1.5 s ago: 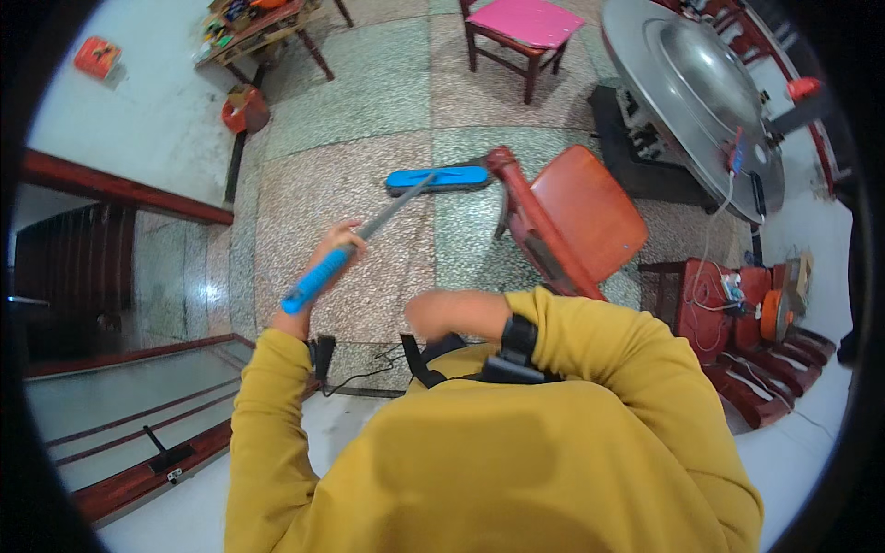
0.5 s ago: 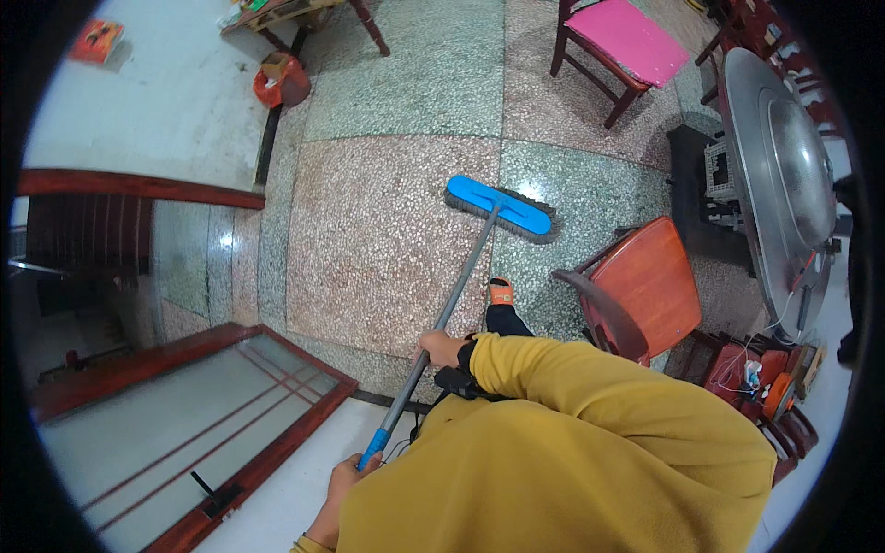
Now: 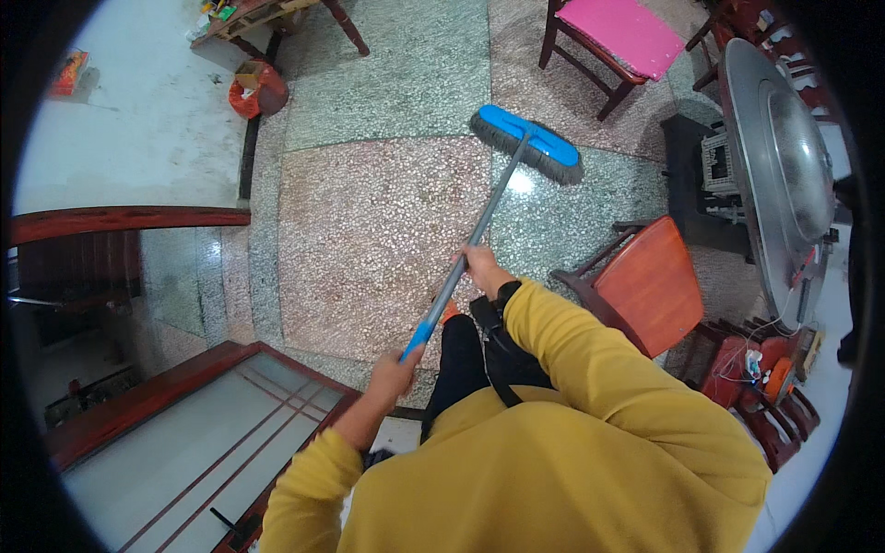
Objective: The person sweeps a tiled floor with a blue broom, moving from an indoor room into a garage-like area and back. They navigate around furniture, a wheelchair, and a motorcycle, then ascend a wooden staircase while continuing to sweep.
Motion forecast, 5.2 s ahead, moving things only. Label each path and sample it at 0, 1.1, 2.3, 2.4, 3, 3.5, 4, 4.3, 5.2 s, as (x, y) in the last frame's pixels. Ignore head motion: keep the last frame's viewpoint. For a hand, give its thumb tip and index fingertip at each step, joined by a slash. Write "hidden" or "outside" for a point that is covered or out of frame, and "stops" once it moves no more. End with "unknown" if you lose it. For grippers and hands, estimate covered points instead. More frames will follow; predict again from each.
blue broom with a gray handle: (488, 212) (376, 209) (333, 127) (322, 137) (241, 89) (232, 79) (249, 87) (260, 56) (256, 84)
left hand: (422, 348)/(415, 371) (326, 381)/(336, 394) (260, 242)/(258, 256) (246, 270)/(244, 284) (191, 194)/(194, 200) (204, 142)/(207, 151) (213, 144)/(223, 154) (239, 90)/(248, 101) (221, 140)/(234, 146)
right hand: (462, 247)/(459, 253) (364, 295)/(370, 299) (340, 179)/(340, 188) (325, 204)/(327, 211) (240, 135)/(239, 144) (246, 107)/(248, 115) (260, 117)/(263, 125) (275, 71)/(278, 76) (275, 118)/(282, 124)

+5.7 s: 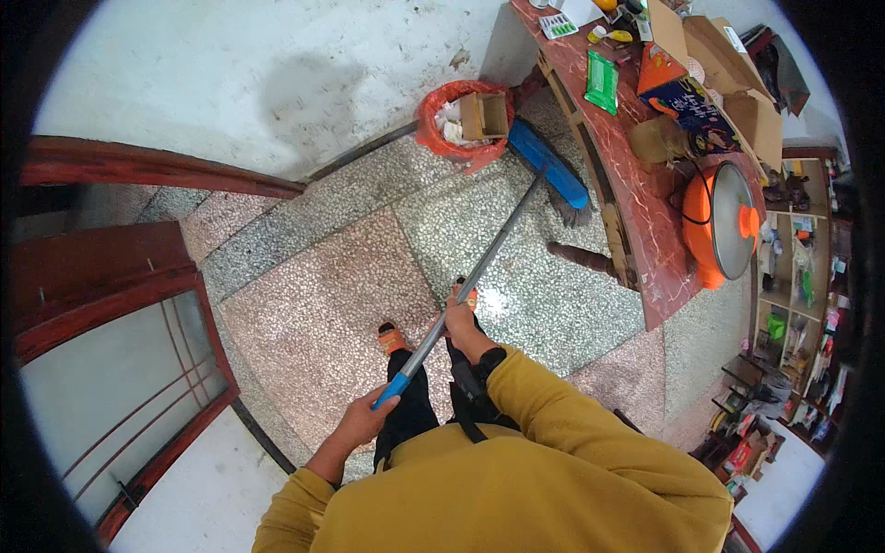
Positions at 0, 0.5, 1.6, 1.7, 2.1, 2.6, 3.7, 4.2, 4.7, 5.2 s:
blue broom with a gray handle: (489, 253) (524, 199) (521, 234) (543, 229) (546, 226) (401, 311) (293, 388) (229, 393) (160, 279) (124, 201)
left hand: (395, 400)/(393, 389) (458, 297)/(454, 290) (428, 299)/(426, 288) (474, 291)/(472, 281) (482, 278)/(478, 277) (319, 411)/(325, 391) (259, 512)/(258, 499) (289, 526)/(292, 515) (166, 406)/(176, 399) (115, 271)/(125, 268)
right hand: (450, 294)/(448, 305) (506, 210)/(499, 221) (502, 238)/(487, 248) (535, 230)/(522, 238) (544, 226)/(528, 229) (417, 302)/(410, 315) (317, 385)/(318, 392) (266, 412)/(273, 418) (196, 314)/(199, 312) (138, 233)/(145, 242)

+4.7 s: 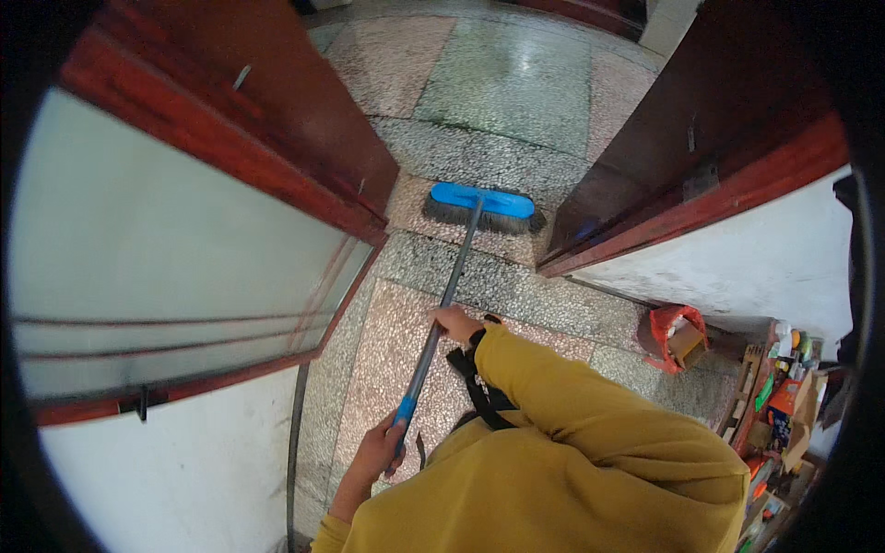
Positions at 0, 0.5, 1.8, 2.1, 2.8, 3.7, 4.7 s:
blue broom with a gray handle: (458, 268) (478, 146) (541, 4) (516, 4) (516, 11) outside (608, 12)
left hand: (404, 426)/(404, 415) (425, 206)/(431, 214) (511, 18)/(504, 21) (461, 19)/(453, 21) (485, 4)/(484, 11) outside outside
right hand: (430, 313)/(443, 320) (448, 183)/(441, 197) (551, 54)/(546, 59) (519, 48)/(516, 56) (495, 38)/(498, 40) (520, 7)/(516, 11) (577, 20)/(575, 21)

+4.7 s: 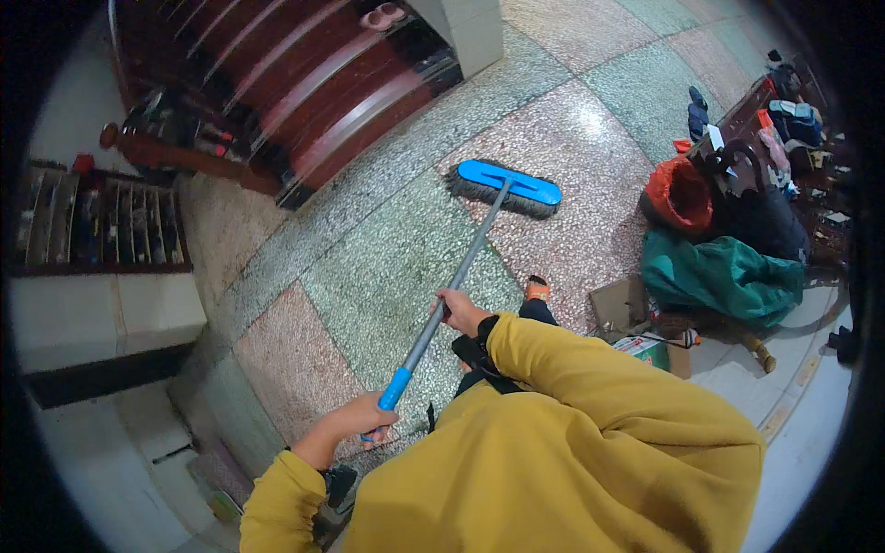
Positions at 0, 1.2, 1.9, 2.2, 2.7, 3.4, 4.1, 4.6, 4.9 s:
blue broom with a gray handle: (469, 257) (589, 120) (658, 34) (669, 16) (648, 34) (693, 13) (693, 13) (702, 11) (724, 12)
left hand: (398, 420)/(388, 422) (485, 188)/(470, 189) (642, 52)/(639, 53) (655, 37)/(650, 38) (601, 18)/(595, 20) (677, 11)/(675, 10) outside outside outside
right hand: (438, 290)/(437, 296) (534, 160)/(534, 167) (641, 47)/(639, 51) (664, 54)/(659, 56) (615, 38)/(612, 58) (683, 18)/(682, 26) (672, 14)/(667, 21) (684, 16)/(681, 18) (707, 16)/(707, 17)

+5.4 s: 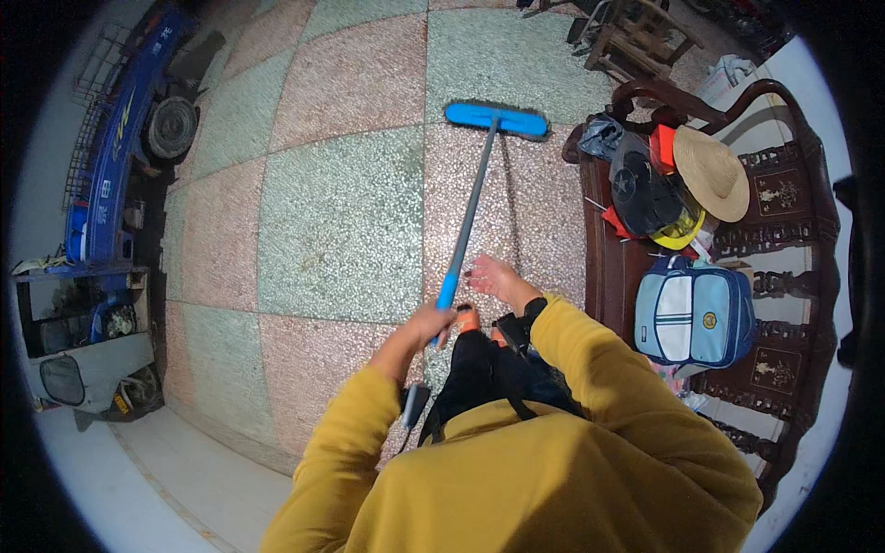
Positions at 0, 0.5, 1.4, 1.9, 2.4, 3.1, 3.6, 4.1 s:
blue broom with a gray handle: (474, 198) (461, 235) (501, 19) (466, 68) (475, 32) outside outside outside
left hand: (454, 314)/(447, 325) (379, 422)/(376, 419) (485, 76)/(479, 80) (394, 126)/(389, 142) (421, 62)/(419, 75) outside/(459, 2) outside/(398, 16) outside
right hand: (481, 254)/(472, 264) (423, 294)/(432, 310) (518, 97)/(509, 106) (442, 99)/(443, 120) (455, 65)/(454, 71) (483, 3)/(479, 13) (434, 28)/(433, 27) (426, 4)/(428, 6)

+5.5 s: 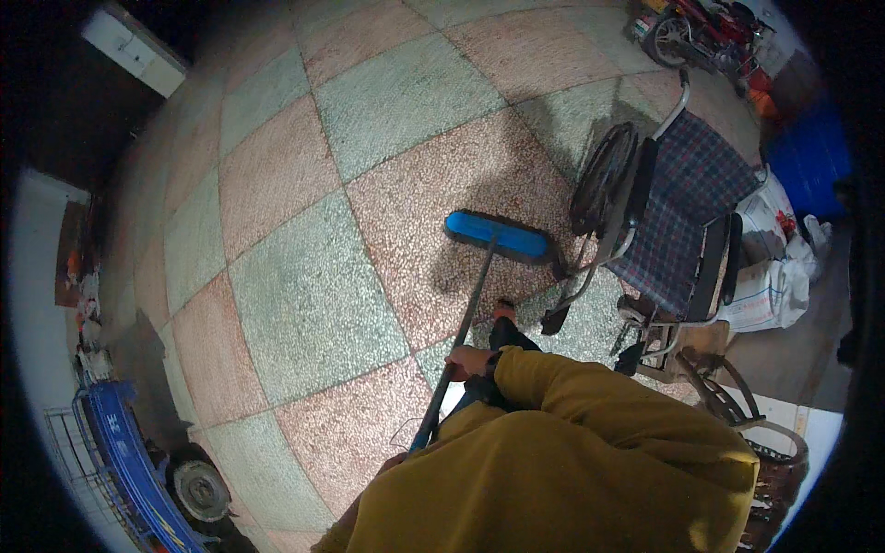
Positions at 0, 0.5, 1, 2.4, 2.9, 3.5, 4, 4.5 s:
blue broom with a gray handle: (472, 304) (502, 181) (542, 94) (619, 60) (594, 47) (600, 56) (624, 77) (618, 75)
left hand: (408, 443)/(409, 466) (454, 272)/(445, 297) (500, 132)/(487, 148) (579, 73)/(573, 72) (538, 47)/(534, 52) (574, 66)/(569, 75) (538, 59)/(534, 69) (483, 68)/(477, 78)
right hand: (445, 365)/(447, 364) (484, 219)/(481, 222) (541, 146)/(533, 156) (590, 68)/(586, 73) (562, 71)/(554, 73) (569, 73)/(566, 75) (603, 103)/(593, 106) (592, 93)/(585, 95)

